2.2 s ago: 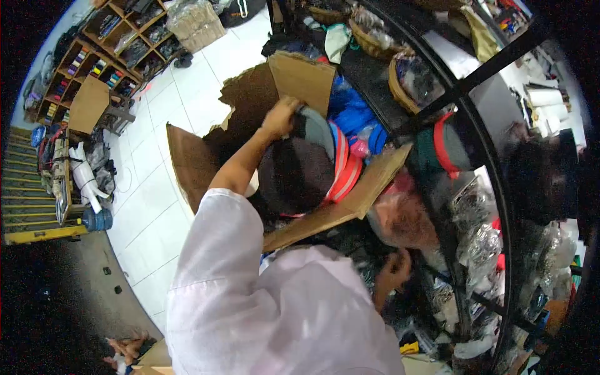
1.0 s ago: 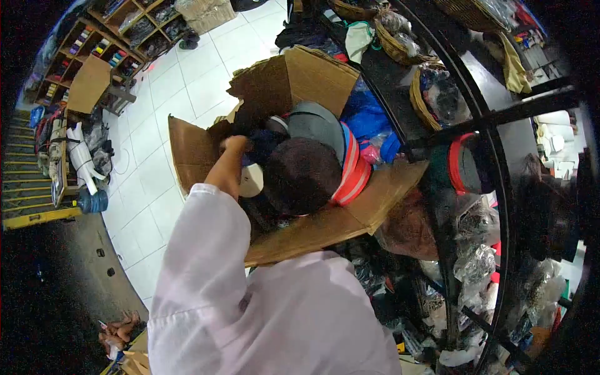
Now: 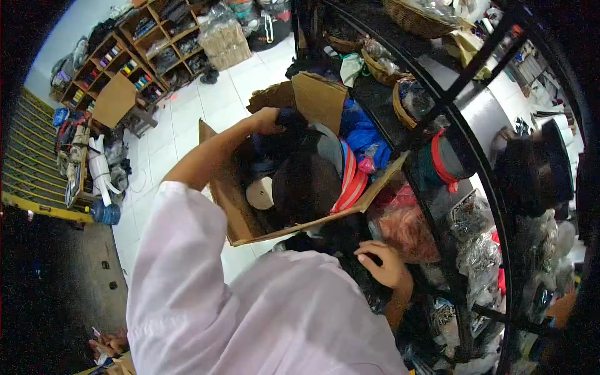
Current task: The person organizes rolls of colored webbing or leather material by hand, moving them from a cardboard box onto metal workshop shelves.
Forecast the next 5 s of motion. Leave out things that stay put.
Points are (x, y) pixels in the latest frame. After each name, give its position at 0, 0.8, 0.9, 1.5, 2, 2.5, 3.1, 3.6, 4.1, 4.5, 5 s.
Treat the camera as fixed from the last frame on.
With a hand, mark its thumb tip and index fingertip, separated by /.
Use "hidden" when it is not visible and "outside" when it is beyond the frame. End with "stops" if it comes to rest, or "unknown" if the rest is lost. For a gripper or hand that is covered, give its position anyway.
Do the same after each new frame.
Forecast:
navy blue webbing roll: (281, 133) (242, 243) (241, 254) (245, 213) (205, 223) (158, 236) (121, 242) (130, 229) (205, 271) (176, 279) (121, 208)
left hand: (281, 133)/(280, 118) (234, 246)/(238, 174) (236, 249)/(233, 158) (147, 214)/(158, 179) (193, 218)/(178, 181) (148, 237)/(132, 211) (130, 236)/(103, 208) (115, 206)/(110, 188) (167, 219)/(186, 230) (142, 264)/(155, 256) (86, 224)/(97, 190)
right hand: (361, 260)/(359, 252) (297, 248)/(290, 173) (292, 236)/(289, 176) (338, 185)/(349, 135) (263, 215)/(269, 181) (283, 203)/(304, 187) (154, 271)/(122, 211) (123, 190)/(131, 162) (189, 218)/(193, 213) (207, 254)/(218, 246) (131, 206)/(157, 164)

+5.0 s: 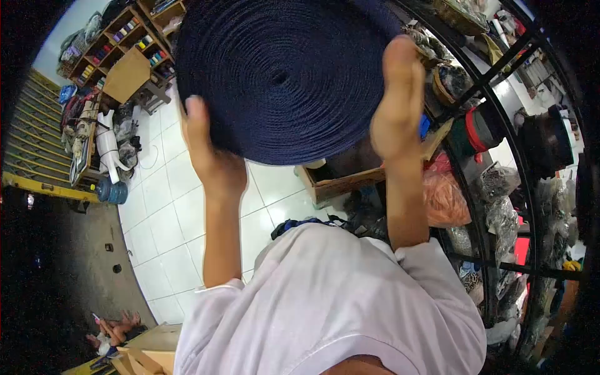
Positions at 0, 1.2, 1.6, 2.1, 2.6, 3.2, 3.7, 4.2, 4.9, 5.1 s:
navy blue webbing roll: (281, 77) (438, 211) (438, 222) (443, 223) (431, 202) (457, 189) (545, 205) hidden hidden hidden
left hand: (182, 104)/(197, 78) (419, 156)/(407, 154) (439, 191)/(422, 160) (428, 159)/(427, 167) (396, 186)/(391, 173) (438, 153)/(428, 142) (532, 164)/(522, 149) unknown
right hand: (377, 52)/(350, 47) (467, 219)/(471, 211) (474, 214)/(466, 210) (477, 199)/(463, 205) (459, 202)/(457, 195) (484, 212)/(489, 202) (539, 267)/(552, 259) unknown

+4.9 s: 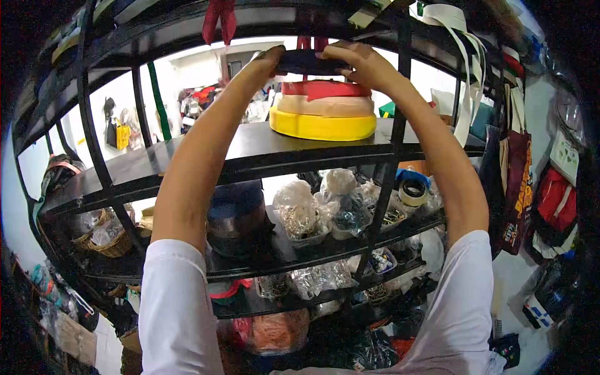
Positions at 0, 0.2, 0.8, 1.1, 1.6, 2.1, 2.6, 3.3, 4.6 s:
navy blue webbing roll: (309, 62) (317, 68) (320, 73) (319, 75) (326, 75) stops
dark brown webbing roll with gray stripe: hidden hidden hidden hidden hidden outside outside outside (138, 332)
left hand: (284, 45)/(289, 57) (295, 49)/(301, 60) (298, 61)/(293, 71) (301, 52)/(281, 62) (301, 232)/(296, 210) outside outside outside/(149, 372) (69, 314)/(92, 308)
right hand: (340, 71)/(319, 54) (348, 74)/(323, 56) (359, 77)/(342, 69) (357, 80)/(347, 76) (383, 136)/(382, 118) (292, 362)/(295, 359) outside outside/(216, 368) (170, 338)/(164, 318)

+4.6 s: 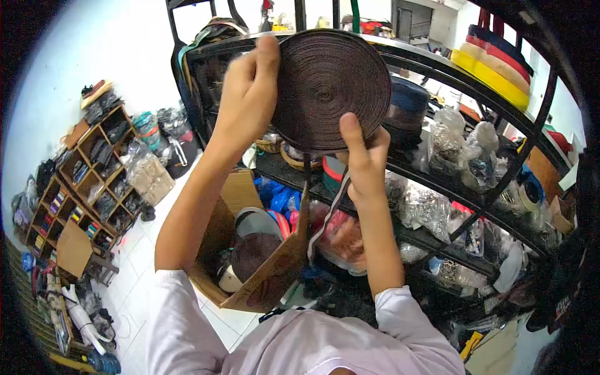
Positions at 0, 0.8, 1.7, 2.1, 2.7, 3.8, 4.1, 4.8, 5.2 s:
dark brown webbing roll with gray stripe: (326, 92) (360, 104) (372, 124) (403, 112) (470, 148) (492, 16) (495, 29) hidden hidden
left hand: (280, 37)/(276, 70) (299, 58)/(318, 89) (352, 138)/(351, 72) (372, 146)/(379, 86) (450, 124)/(459, 119) (483, 10)/(484, 2) (478, 15)/(479, 9) (423, 28)/(446, 6) (243, 197)/(249, 188)
right hand: (344, 118)/(337, 113) (349, 163)/(360, 135) (372, 174)/(380, 134) (402, 172)/(397, 142) (447, 174)/(451, 142) (505, 26)/(522, 32) (495, 32)/(510, 33) (521, 42)/(519, 39) (471, 133)/(475, 122)

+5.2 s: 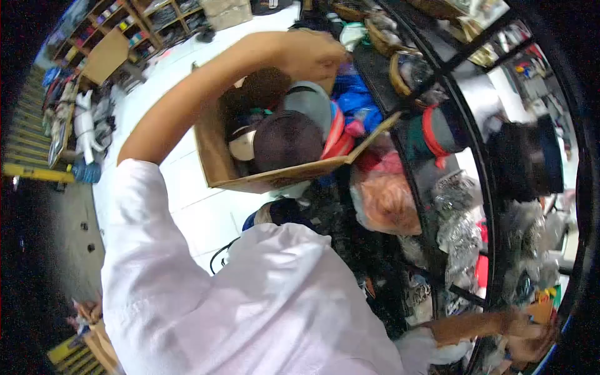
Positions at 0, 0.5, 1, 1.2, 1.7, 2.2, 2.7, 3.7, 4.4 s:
small cream webbing roll: (243, 143) (243, 143) (243, 143) (243, 143) (246, 143) (358, 94) hidden hidden hidden
left hand: (323, 79)/(338, 73) (249, 121)/(246, 119) (247, 135)/(248, 136) (249, 132)/(256, 122) (252, 146)/(254, 143) (326, 77)/(339, 70) unknown
right hand: (555, 294)/(563, 288) (312, 275)/(315, 275) (302, 287)/(305, 286) (300, 284)/(304, 282) (297, 275)/(301, 272) (349, 182)/(403, 151) unknown

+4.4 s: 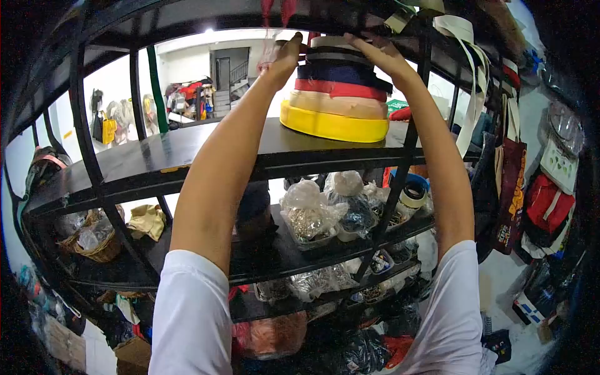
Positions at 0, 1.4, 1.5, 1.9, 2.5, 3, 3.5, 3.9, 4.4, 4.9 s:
brown webbing roll with cream stripe: hidden hidden hidden hidden hidden outside outside outside (392, 306) (385, 40)
left hand: (297, 36)/(305, 47) outside outside outside outside outside outside unknown
right hand: (344, 40)/(355, 36) outside outside outside outside outside outside outside (394, 359)/(425, 240) (377, 47)/(406, 48)

